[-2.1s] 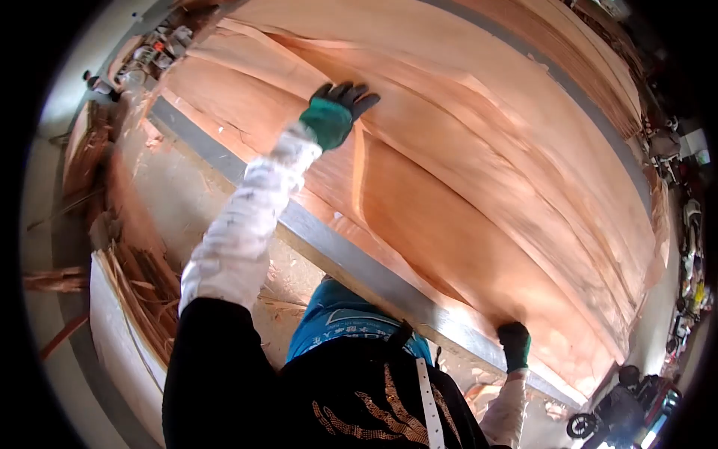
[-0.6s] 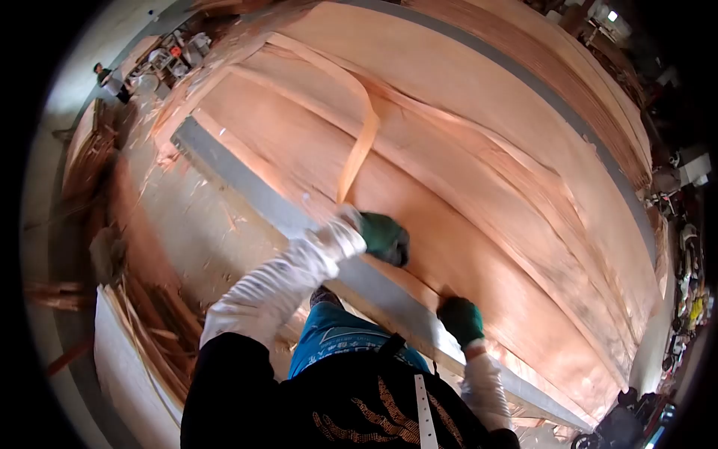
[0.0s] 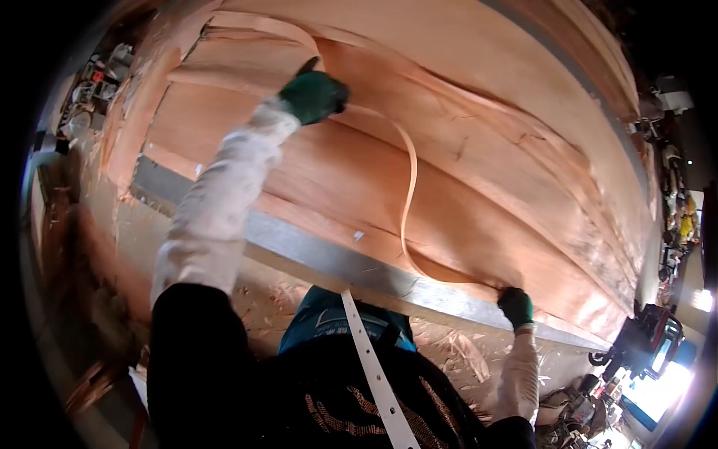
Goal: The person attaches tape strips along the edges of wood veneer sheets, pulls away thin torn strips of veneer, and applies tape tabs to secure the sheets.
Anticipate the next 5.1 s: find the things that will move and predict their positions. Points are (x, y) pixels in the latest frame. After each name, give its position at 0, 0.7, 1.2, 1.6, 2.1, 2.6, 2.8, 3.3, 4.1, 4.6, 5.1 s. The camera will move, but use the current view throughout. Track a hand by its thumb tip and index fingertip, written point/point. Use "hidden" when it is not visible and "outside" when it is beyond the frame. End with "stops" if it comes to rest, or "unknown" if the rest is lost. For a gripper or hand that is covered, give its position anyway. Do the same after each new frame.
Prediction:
long narrow veneer strip: (406, 224) (355, 223) (338, 215) (343, 212) (339, 219) (339, 217) (358, 223) (355, 223) stops
white paper tape strip: hidden hidden hidden hidden hidden hidden hidden (58, 251) (148, 154) (174, 166) (215, 184)
left hand: (332, 105)/(338, 105) (243, 180)/(231, 173) (248, 176)/(238, 170) (203, 209)/(202, 198) (131, 173)/(134, 165) (144, 154)/(137, 136) (108, 161)/(105, 145) (62, 247)/(68, 232) (147, 156)/(152, 144) (116, 191)/(122, 191) (203, 200)/(212, 190)
right hand: (502, 292)/(505, 296) (499, 288)/(505, 295) (445, 298)/(441, 295) (321, 224)/(331, 231) (322, 223)/(332, 231) (338, 227)/(344, 232) (318, 239)/(324, 247) (146, 153)/(143, 141) (156, 154)/(153, 145) (143, 163)/(142, 152) (245, 188)/(242, 176)

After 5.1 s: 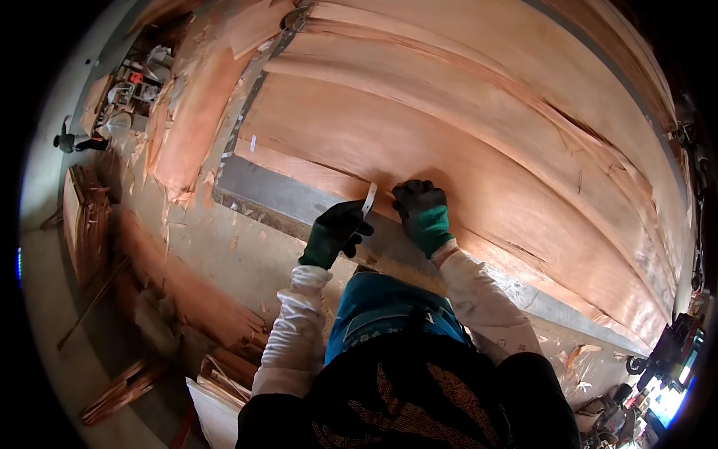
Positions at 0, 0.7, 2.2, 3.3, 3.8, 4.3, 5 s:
white paper tape strip: (369, 200) (329, 213) hidden (599, 307) (578, 328) (555, 347) (629, 331)
left hand: (357, 218)/(362, 206) (324, 216)/(321, 214) (423, 247)/(421, 254) (593, 319)/(594, 306) (590, 322)/(594, 310) (557, 349)/(552, 347) (627, 335)/(628, 327)
right hand: (400, 206)/(398, 193) (386, 214)/(383, 192) (493, 262)/(497, 244) (604, 312)/(603, 308) (588, 318)/(597, 306) (630, 341)/(635, 334) (633, 333)/(634, 330)

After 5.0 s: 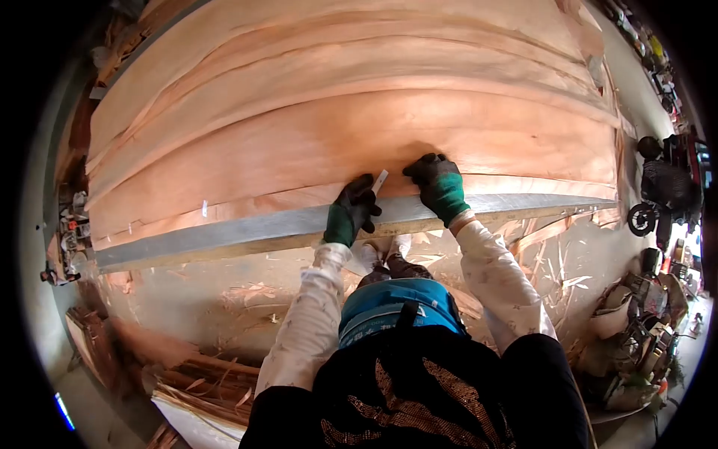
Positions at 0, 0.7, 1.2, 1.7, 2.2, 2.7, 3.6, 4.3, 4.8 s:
white paper tape strip: (379, 182) (323, 178) (532, 209) (547, 184) (529, 169) (589, 212) hidden (604, 177) (605, 185)
left hand: (366, 192)/(369, 178) (313, 189)/(314, 196) (530, 217)/(524, 213) (544, 189)/(539, 178) (530, 170)/(522, 178) (589, 223)/(588, 218) (576, 190)/(573, 183) (608, 173)/(598, 161) (606, 175)/(590, 167)
right hand: (419, 177)/(410, 172) (414, 200)/(409, 188) (561, 183)/(560, 176) (562, 191)/(560, 176) (569, 196)/(567, 186) (621, 194)/(618, 190) (612, 198)/(611, 188) (606, 199)/(606, 185) (614, 197)/(612, 184)

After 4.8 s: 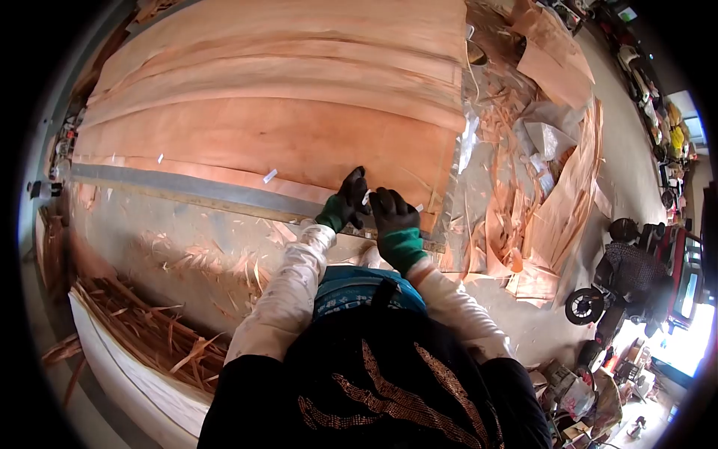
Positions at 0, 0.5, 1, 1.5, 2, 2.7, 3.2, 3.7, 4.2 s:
wide veneer sheet: (252, 84) (252, 84) (252, 84) (221, 84) (192, 94) (165, 166) (175, 153) (200, 154) (200, 154)
long narrow veneer strip: hidden (243, 46) (243, 46) (243, 46) (243, 46) (243, 46) (243, 46) (247, 24) (219, 36)
thin curling veneer strip: hidden hidden hidden hidden hidden hidden hidden (218, 28) (199, 33)
left hand: (363, 182)/(362, 174) (235, 222)/(237, 210) (161, 111)/(161, 100) (224, 68)/(226, 59) (192, 72)/(196, 62) (153, 152)/(153, 149) (155, 99)/(159, 91) (239, 24)/(241, 18) (200, 30)/(200, 29)
right hand: (380, 218)/(375, 197) (344, 166)/(335, 149) (235, 114)/(238, 93) (232, 107)/(237, 89) (232, 64)/(233, 59) (208, 149)/(203, 141) (213, 165)/(214, 150) (190, 191)/(197, 180) (185, 80)/(195, 74)

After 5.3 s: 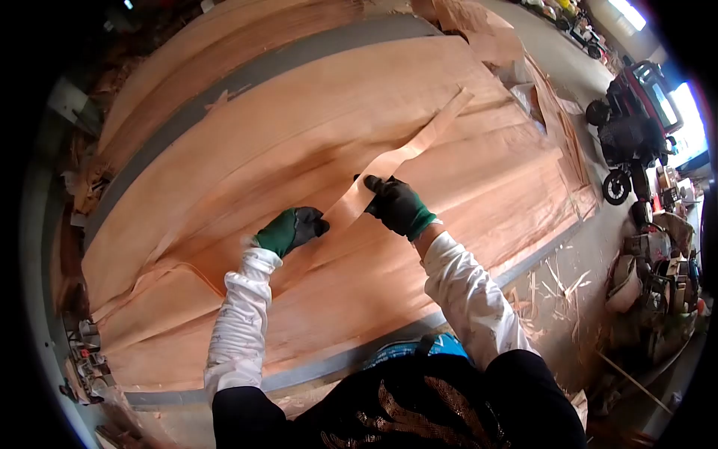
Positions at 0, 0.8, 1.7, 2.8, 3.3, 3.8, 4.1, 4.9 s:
long narrow veneer strip: (314, 230) (305, 281) (346, 410) (428, 323) (422, 327) (397, 342) (382, 330) (335, 337)
thin curling veneer strip: (309, 233) (326, 245) (373, 284) (312, 133) stops
left hand: (322, 227)/(322, 223) (299, 283)/(308, 265) (347, 413)/(346, 409) (389, 346)/(377, 350) (385, 349)/(379, 346) (381, 359)/(373, 362) (370, 340)/(351, 347) (363, 329)/(352, 332)
right hand: (365, 197)/(367, 193) (387, 237)/(358, 224) (438, 232)/(415, 228) (566, 236)/(569, 234) (559, 229)/(567, 228) (557, 226)/(562, 227) (556, 228)/(560, 227) (438, 327)/(430, 321)

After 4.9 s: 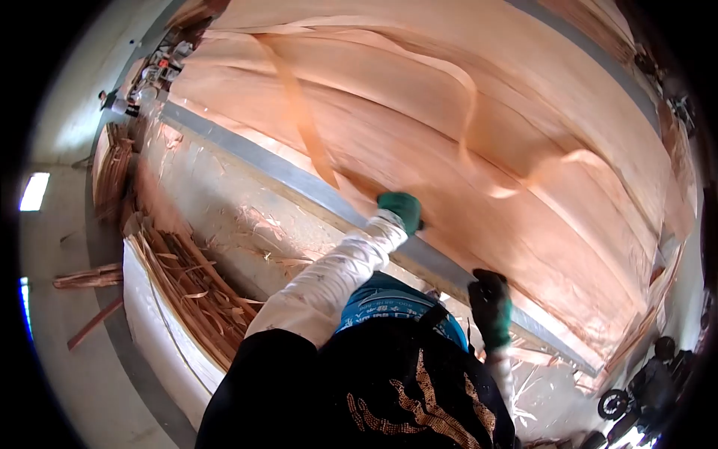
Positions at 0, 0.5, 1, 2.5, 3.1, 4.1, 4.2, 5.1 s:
long narrow veneer strip: (387, 208) (347, 173) (296, 158) (221, 111) (232, 122) (218, 117) (217, 119) (196, 109)
left hand: (420, 223)/(408, 215) (284, 100)/(297, 90) (261, 139)/(254, 135) (187, 92)/(190, 93) (203, 108)/(203, 106) (190, 58)/(192, 52) (203, 53)/(205, 45) (170, 102)/(170, 103)
right hand: (478, 286)/(478, 275) (474, 267)/(474, 269) (481, 269)/(482, 272) (310, 154)/(314, 159) (315, 161)/(319, 164) (217, 113)/(222, 120) (218, 112)/(223, 120) (214, 113)/(216, 118)

